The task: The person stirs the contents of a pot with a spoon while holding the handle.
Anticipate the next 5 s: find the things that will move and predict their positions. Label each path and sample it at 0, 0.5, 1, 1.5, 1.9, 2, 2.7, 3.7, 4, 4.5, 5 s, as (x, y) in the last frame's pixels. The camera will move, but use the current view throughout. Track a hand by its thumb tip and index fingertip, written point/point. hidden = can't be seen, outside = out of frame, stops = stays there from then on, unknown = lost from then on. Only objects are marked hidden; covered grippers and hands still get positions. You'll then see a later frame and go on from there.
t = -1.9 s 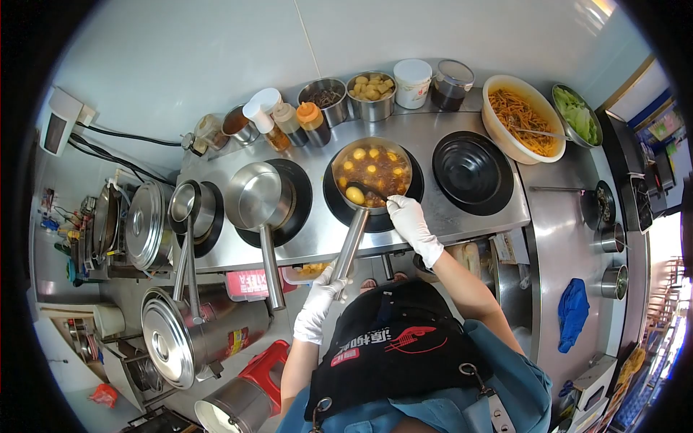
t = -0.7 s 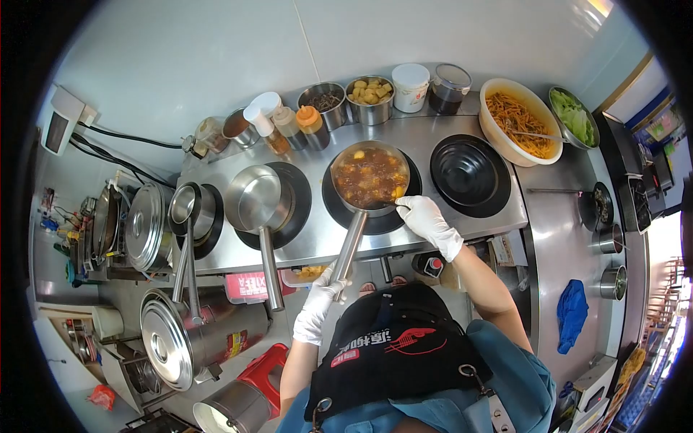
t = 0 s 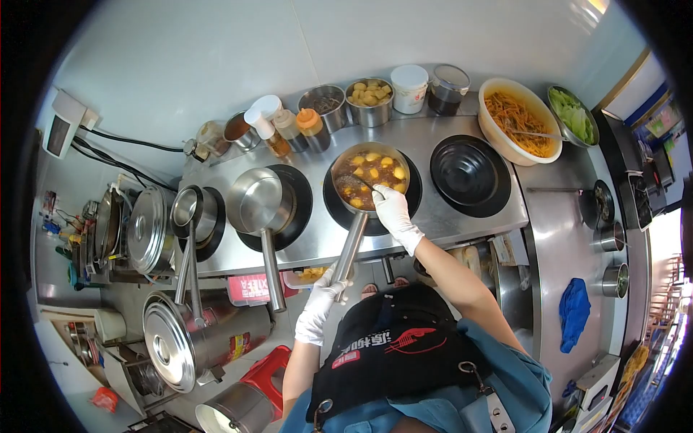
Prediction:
black spoon: (358, 180) (400, 175) (402, 200) (379, 205) (360, 186) (360, 184) (410, 190) (372, 202) (360, 186) (398, 169) (408, 186)
right hand: (374, 192)/(375, 187) (417, 190)/(414, 180) (413, 207)/(412, 201) (385, 211)/(385, 205) (371, 200)/(372, 192) (373, 197)/(374, 189) (428, 200)/(424, 189) (379, 208)/(379, 201) (369, 197)/(370, 188) (415, 188)/(413, 176) (426, 205)/(425, 193)

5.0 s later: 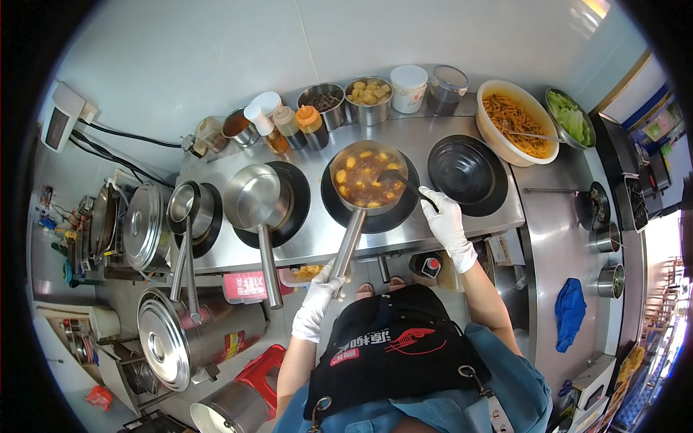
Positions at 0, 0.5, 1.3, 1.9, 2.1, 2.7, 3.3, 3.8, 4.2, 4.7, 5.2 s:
black spoon: (407, 183) (410, 182) (408, 184) (399, 197) (391, 202) (360, 190) (375, 161) (405, 179) (403, 194) (385, 200) (359, 189)
right hand: (425, 202)/(424, 190) (429, 203)/(429, 190) (428, 204)/(427, 192) (412, 205)/(411, 198) (403, 209)/(402, 202) (368, 200)/(369, 192) (386, 175)/(386, 164) (424, 193)/(422, 182) (417, 202)/(416, 195) (397, 208)/(397, 201) (370, 201)/(370, 191)

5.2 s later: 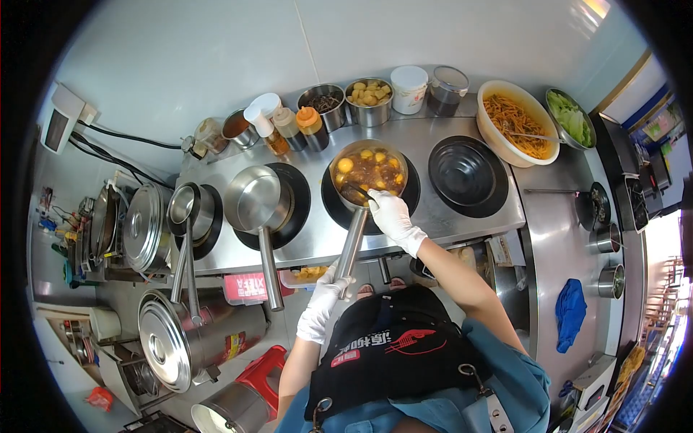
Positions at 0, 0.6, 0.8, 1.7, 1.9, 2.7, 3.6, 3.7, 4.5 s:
black spoon: (360, 191) (378, 160) (395, 169) (382, 202) (369, 200) (383, 162) (403, 187) (401, 193) (377, 204)
right hand: (371, 202)/(371, 193) (394, 175)/(393, 164) (412, 182)/(410, 170) (392, 207)/(391, 201) (380, 206)/(379, 199) (399, 176)/(397, 166) (424, 214)/(424, 202) (422, 215)/(421, 203) (383, 211)/(385, 212)

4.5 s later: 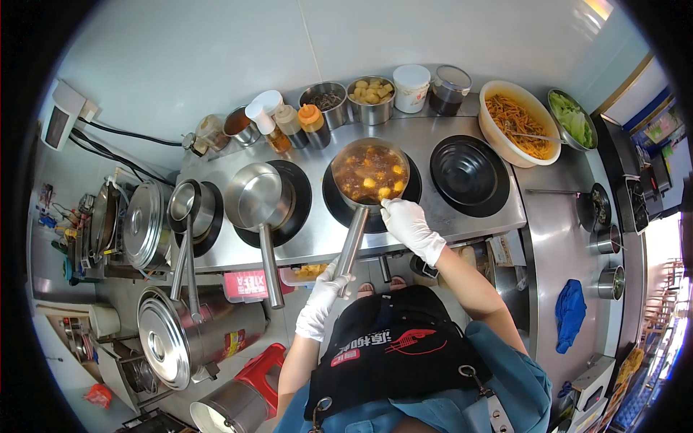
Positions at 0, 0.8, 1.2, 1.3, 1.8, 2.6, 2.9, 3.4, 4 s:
black spoon: (379, 202) (385, 168) (406, 191) (404, 192) (375, 197) (403, 175) (407, 190) (390, 200) (360, 186)
right hand: (385, 209)/(387, 210) (401, 184)/(399, 173) (421, 196)/(418, 189) (418, 197)/(416, 191) (385, 203)/(385, 197) (419, 186)/(415, 176) (422, 195)/(419, 190) (400, 202)/(400, 199) (372, 199)/(373, 191)

